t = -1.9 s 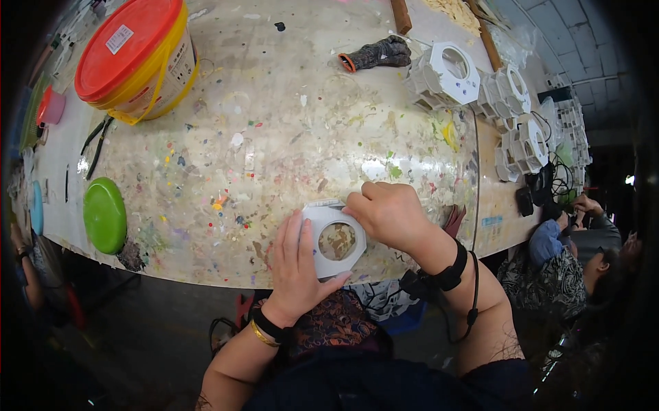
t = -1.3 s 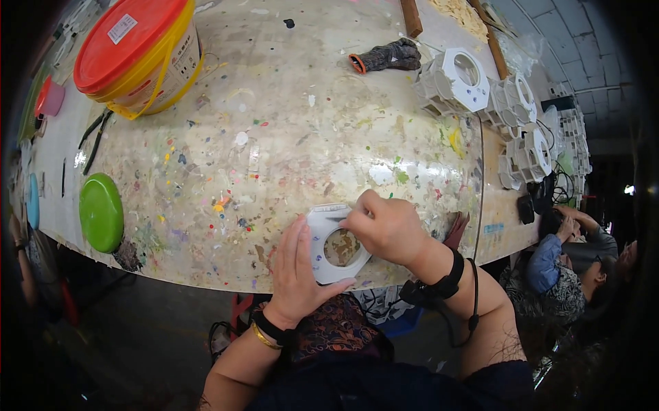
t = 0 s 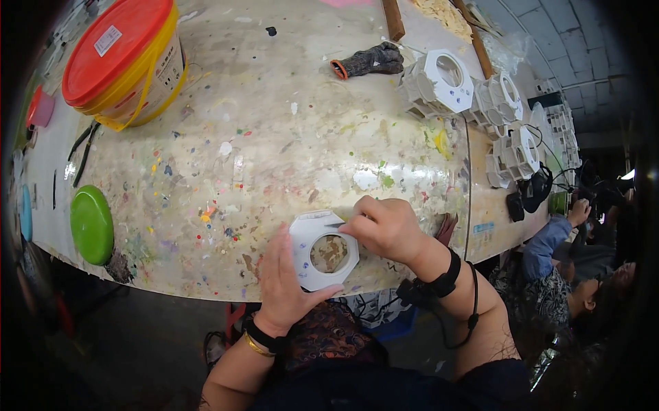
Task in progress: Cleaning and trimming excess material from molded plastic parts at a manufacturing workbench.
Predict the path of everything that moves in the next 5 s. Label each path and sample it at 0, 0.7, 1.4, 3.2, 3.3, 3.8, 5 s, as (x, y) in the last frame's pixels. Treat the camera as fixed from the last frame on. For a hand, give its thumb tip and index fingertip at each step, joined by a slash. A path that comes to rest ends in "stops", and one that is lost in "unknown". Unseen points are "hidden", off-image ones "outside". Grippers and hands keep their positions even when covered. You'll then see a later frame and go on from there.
small trimming knife: (336, 226) (353, 240) (355, 238) (352, 228) (355, 238) (355, 253) (355, 255)
right hand: (350, 227)/(355, 223) (360, 247)/(378, 245) (362, 246)/(380, 242) (366, 231)/(374, 229) (367, 239)/(377, 236) (373, 261)/(374, 259) (361, 265)/(372, 264)

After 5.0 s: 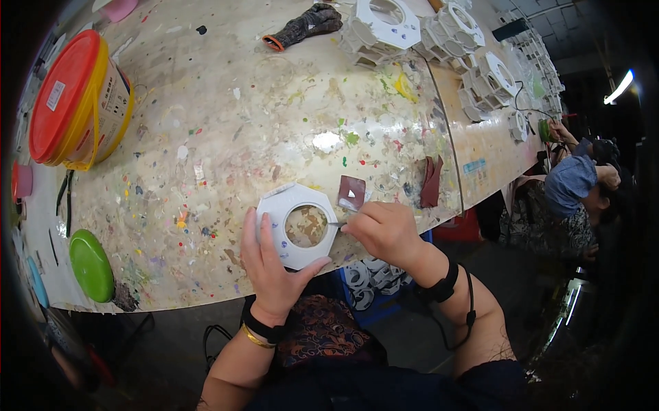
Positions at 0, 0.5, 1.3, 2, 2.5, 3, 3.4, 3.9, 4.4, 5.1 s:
small trimming knife: (338, 224) (338, 226) (340, 227) (340, 238) (342, 244) (340, 250) (332, 264) (332, 251) (339, 241) (341, 237)
left hand: (324, 259)/(265, 215) (323, 259)/(265, 215) (314, 262)/(267, 216) (312, 270)/(276, 226) (317, 271)/(279, 228) (319, 273)/(280, 228) (318, 271)/(278, 229) (312, 271)/(279, 234) stops
right hand: (347, 233)/(357, 230) (348, 232)/(354, 228) (352, 236)/(351, 231) (349, 250)/(349, 245) (355, 260)/(348, 247) (355, 263)/(348, 251) (345, 279)/(338, 262) (350, 267)/(336, 252) (353, 261)/(342, 243) (357, 255)/(346, 236)

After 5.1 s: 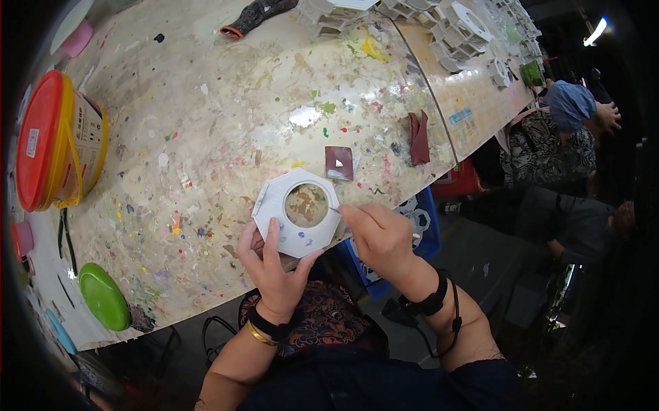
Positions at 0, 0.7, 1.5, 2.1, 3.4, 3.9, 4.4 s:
white octagonal plastic housing: (297, 213) (298, 212) (298, 212) (299, 207) (300, 196) (301, 194) (311, 194)
small trimming knife: (336, 210) (331, 229) (328, 227) (322, 229) (328, 229) (333, 215) (347, 208)
left hand: (315, 250)/(275, 219) (320, 250)/(276, 222) (318, 246)/(278, 221) (314, 246)/(280, 215) (305, 240)/(281, 199) (305, 239)/(281, 198) (305, 239)/(290, 200)
right hand: (356, 225)/(340, 208) (352, 250)/(335, 232) (352, 250)/(332, 231) (350, 236)/(330, 225) (347, 236)/(324, 233) (361, 220)/(339, 217) (362, 215)/(356, 206)

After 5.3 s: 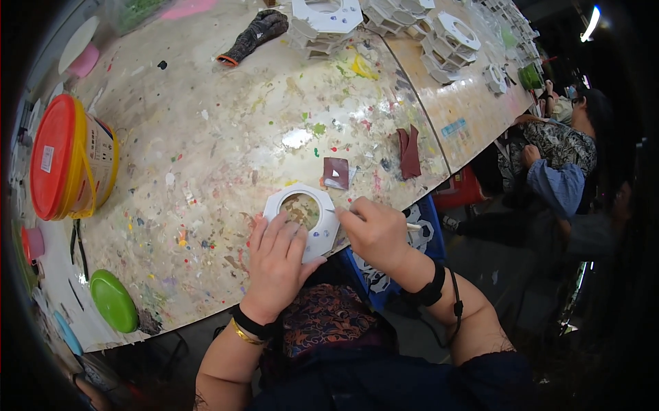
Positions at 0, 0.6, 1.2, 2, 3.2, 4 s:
small trimming knife: (334, 212) (344, 210) (359, 212) (341, 231) (329, 236) (323, 237)
right hand: (347, 227)/(336, 219) (356, 221)/(348, 212) (365, 222)/(359, 216) (353, 246)/(344, 236) (344, 247)/(337, 239) (340, 246)/(332, 239)

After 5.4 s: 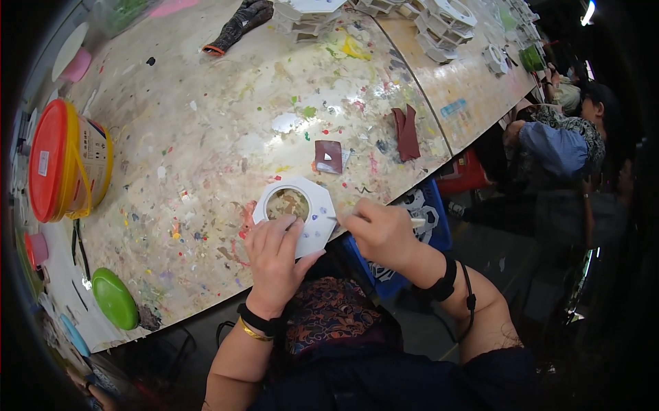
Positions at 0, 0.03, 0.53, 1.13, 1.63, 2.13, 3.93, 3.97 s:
white octagonal plastic housing: hidden hidden (296, 214) (296, 214) (296, 214) (297, 212) (250, 200) (247, 198)
small trimming knife: (335, 219) (334, 212) (329, 233) (325, 242) (332, 230) (332, 226) (363, 139) (363, 139)
right hand: (353, 230)/(344, 225) (354, 229)/(345, 225) (349, 239)/(335, 232) (343, 248)/(331, 242) (348, 239)/(342, 235) (346, 235)/(338, 227) (371, 149)/(369, 139) (370, 150)/(368, 139)

